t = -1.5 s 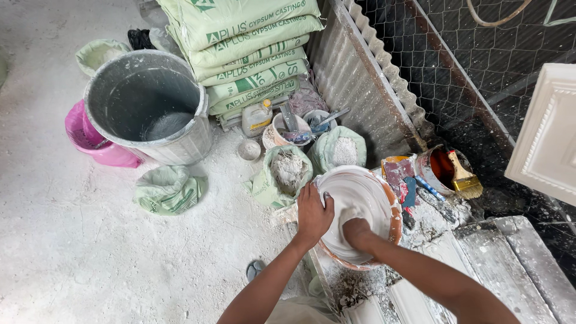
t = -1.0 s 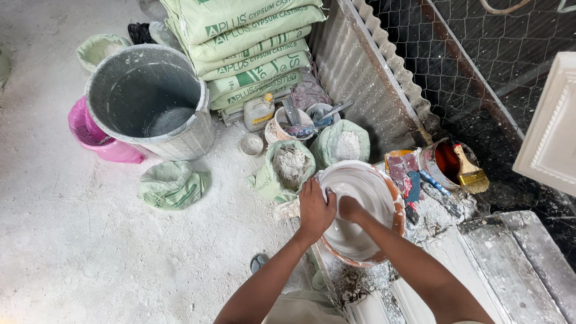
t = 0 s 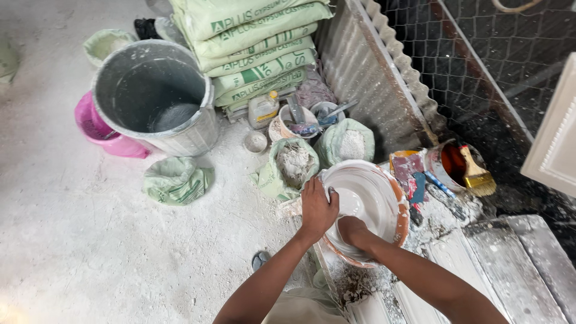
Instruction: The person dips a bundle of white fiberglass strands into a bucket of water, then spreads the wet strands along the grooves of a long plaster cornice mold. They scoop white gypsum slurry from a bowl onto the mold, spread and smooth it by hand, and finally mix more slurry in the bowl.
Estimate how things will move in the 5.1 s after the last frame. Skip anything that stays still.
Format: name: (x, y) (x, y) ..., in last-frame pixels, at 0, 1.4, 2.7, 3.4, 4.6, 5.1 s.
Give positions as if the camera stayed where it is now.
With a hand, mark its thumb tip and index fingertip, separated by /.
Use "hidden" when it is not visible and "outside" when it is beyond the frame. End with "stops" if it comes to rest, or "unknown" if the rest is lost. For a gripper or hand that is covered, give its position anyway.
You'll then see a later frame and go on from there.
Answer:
right hand: (342, 230)/(345, 231) (347, 222)/(347, 221) (349, 197)/(347, 196) (341, 231)/(341, 233) (335, 217)/(340, 215) (330, 232)/(337, 226)

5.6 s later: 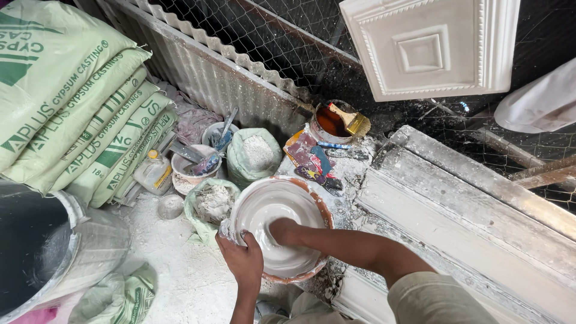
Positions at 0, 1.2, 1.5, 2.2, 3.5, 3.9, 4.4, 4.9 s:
right hand: (277, 239)/(278, 235) (276, 249)/(278, 247) (276, 226)/(278, 223) (282, 247)/(282, 245) (271, 239)/(272, 238) (267, 234)/(266, 233) (267, 233)/(267, 232) (272, 238)/(272, 238)

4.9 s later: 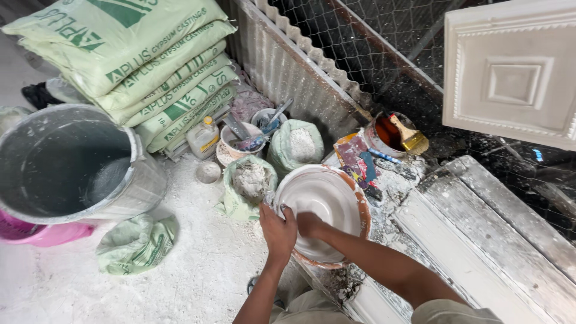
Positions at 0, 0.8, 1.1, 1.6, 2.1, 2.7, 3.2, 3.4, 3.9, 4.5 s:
orange plaster-coated mixing bowl: (321, 216) (322, 216) (323, 216) (323, 215) (325, 216) (323, 215) (321, 216) (319, 215) (315, 212) (396, 219)
left hand: (286, 209)/(268, 199) (286, 208)/(267, 199) (285, 208)/(266, 197) (287, 209)/(270, 200) (289, 211)/(270, 202) (291, 210)/(274, 203) (289, 208)/(267, 200) (287, 206)/(262, 197) (294, 194)/(274, 188) (382, 205)/(374, 199)
right hand: (301, 227)/(300, 227) (311, 211)/(311, 208) (314, 239)/(312, 239) (320, 240)/(322, 239) (328, 224)/(323, 214) (308, 184)/(307, 183) (312, 215)/(313, 207) (340, 206)/(340, 203) (351, 213)/(352, 210) (430, 229)/(429, 234)

